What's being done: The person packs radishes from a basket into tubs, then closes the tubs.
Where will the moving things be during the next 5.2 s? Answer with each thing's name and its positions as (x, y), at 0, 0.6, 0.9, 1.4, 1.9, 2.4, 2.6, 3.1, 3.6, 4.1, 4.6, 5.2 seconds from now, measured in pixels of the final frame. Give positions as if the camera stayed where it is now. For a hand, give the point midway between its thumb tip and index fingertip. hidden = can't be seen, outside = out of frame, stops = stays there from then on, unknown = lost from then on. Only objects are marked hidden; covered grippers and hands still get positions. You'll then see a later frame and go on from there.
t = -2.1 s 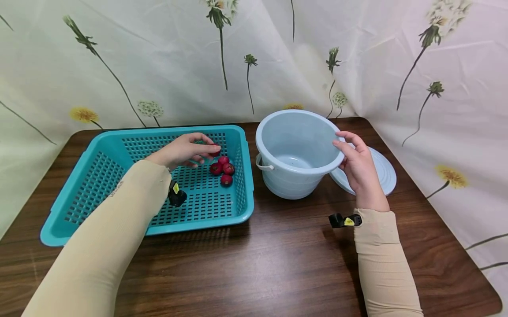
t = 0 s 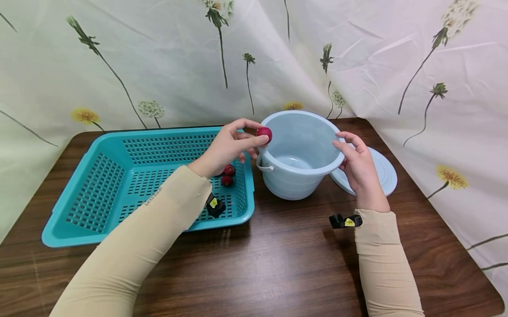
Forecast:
red radish: (264, 135) (271, 134) (272, 135) (285, 154) stops
left hand: (254, 133) (260, 132) (260, 132) (260, 134) (248, 126) (230, 129) (221, 130) (212, 139) (209, 148) (209, 155) (207, 161) (208, 169)

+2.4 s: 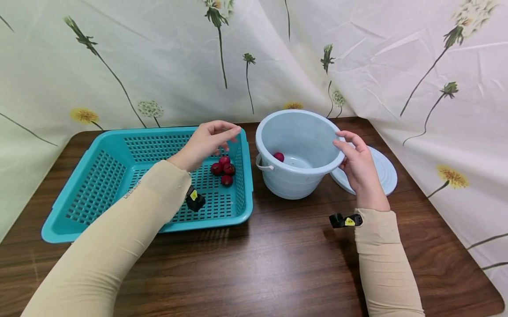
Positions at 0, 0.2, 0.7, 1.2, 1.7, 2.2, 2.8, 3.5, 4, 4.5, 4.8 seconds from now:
left hand: (229, 130) (221, 131) (212, 140) (208, 148) (208, 155) (207, 162) (208, 170) stops

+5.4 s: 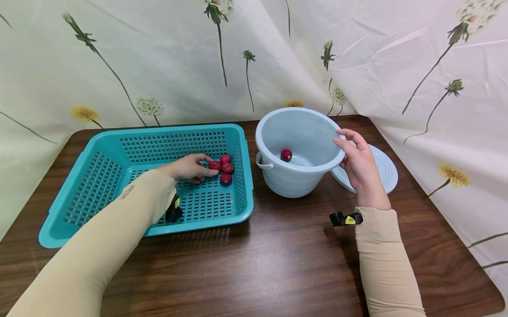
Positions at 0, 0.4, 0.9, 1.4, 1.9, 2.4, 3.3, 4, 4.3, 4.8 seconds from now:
red radish: (214, 166) (214, 161) (216, 148) (228, 137) (239, 132) (252, 128) (280, 129) (281, 134) hidden hidden
left hand: (207, 168) (206, 162) (207, 149) (217, 138) (228, 134) (242, 130) (269, 131) (271, 135) (271, 135) (267, 132)

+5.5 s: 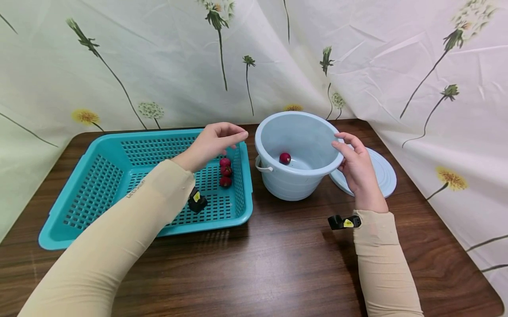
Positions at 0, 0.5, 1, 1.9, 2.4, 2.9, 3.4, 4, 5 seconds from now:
left hand: (236, 134) (223, 141) (218, 150) (217, 155) (215, 157) (214, 159) stops

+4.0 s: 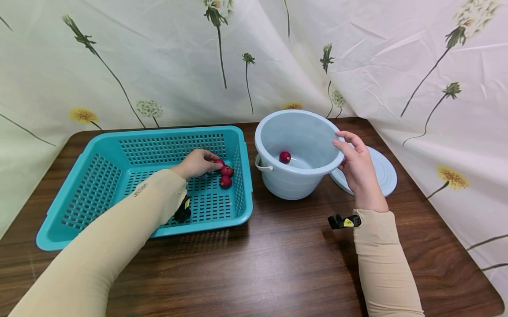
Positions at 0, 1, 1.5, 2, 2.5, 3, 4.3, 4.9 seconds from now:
red radish: (221, 165) (220, 163) (222, 156) (224, 150) (232, 148) (237, 141) (264, 119) (280, 119)
left hand: (211, 162) (212, 160) (215, 151) (216, 145) (223, 143) (229, 135) (253, 112) (268, 114)

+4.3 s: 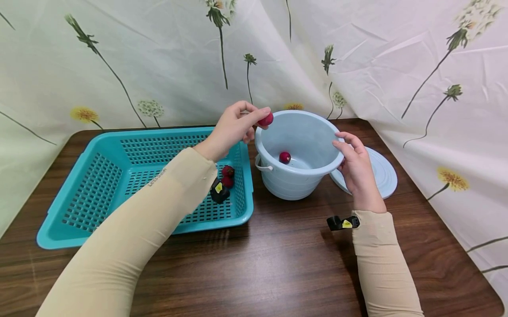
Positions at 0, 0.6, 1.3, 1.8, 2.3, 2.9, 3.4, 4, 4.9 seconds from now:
red radish: (266, 119) (282, 119) (293, 134) (292, 136) (292, 136) (279, 159) stops
left hand: (254, 113) (270, 115) (281, 129) (281, 132) (281, 131) (279, 132) (279, 132) (262, 138) (229, 149)

